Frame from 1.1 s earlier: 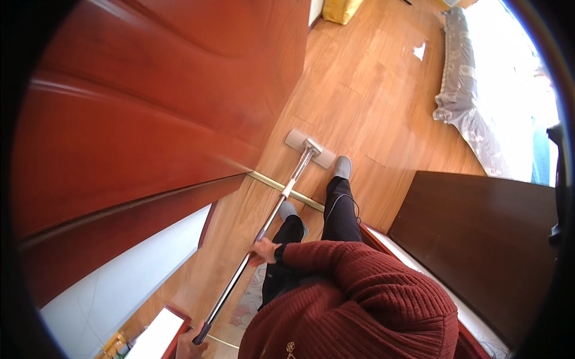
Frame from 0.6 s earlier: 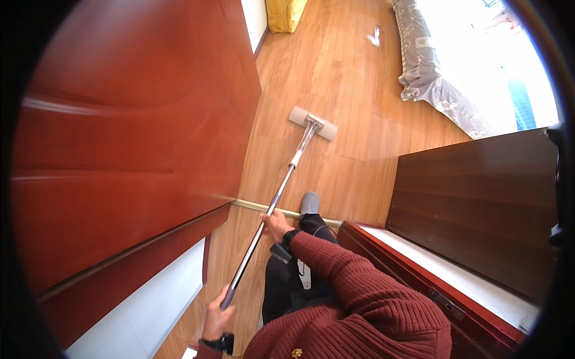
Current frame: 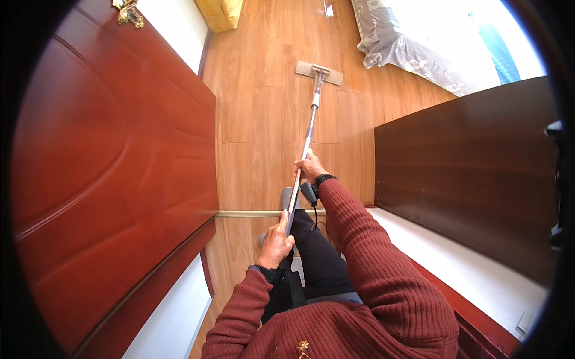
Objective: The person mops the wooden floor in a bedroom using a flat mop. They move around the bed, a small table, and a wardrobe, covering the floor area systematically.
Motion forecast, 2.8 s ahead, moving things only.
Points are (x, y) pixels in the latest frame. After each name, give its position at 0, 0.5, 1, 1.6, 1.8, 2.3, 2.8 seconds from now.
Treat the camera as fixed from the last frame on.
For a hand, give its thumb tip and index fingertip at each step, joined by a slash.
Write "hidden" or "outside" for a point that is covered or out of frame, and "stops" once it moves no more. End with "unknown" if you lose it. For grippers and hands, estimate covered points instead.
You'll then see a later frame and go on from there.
flat mop with metal handle: (308, 139) (325, 200) (293, 244) (284, 122) (292, 92) (308, 54) (329, 15)
left hand: (289, 237)/(284, 211) (271, 298)/(275, 277) (229, 335)/(229, 316) (245, 232)/(239, 208) (250, 186)/(246, 165) (277, 118)/(264, 86) (243, 168)/(227, 155)
right hand: (296, 162)/(301, 154) (300, 227)/(303, 224) (263, 265)/(262, 267) (261, 159)/(261, 163) (265, 134)/(268, 134) (275, 98)/(280, 96) (319, 32)/(319, 33)

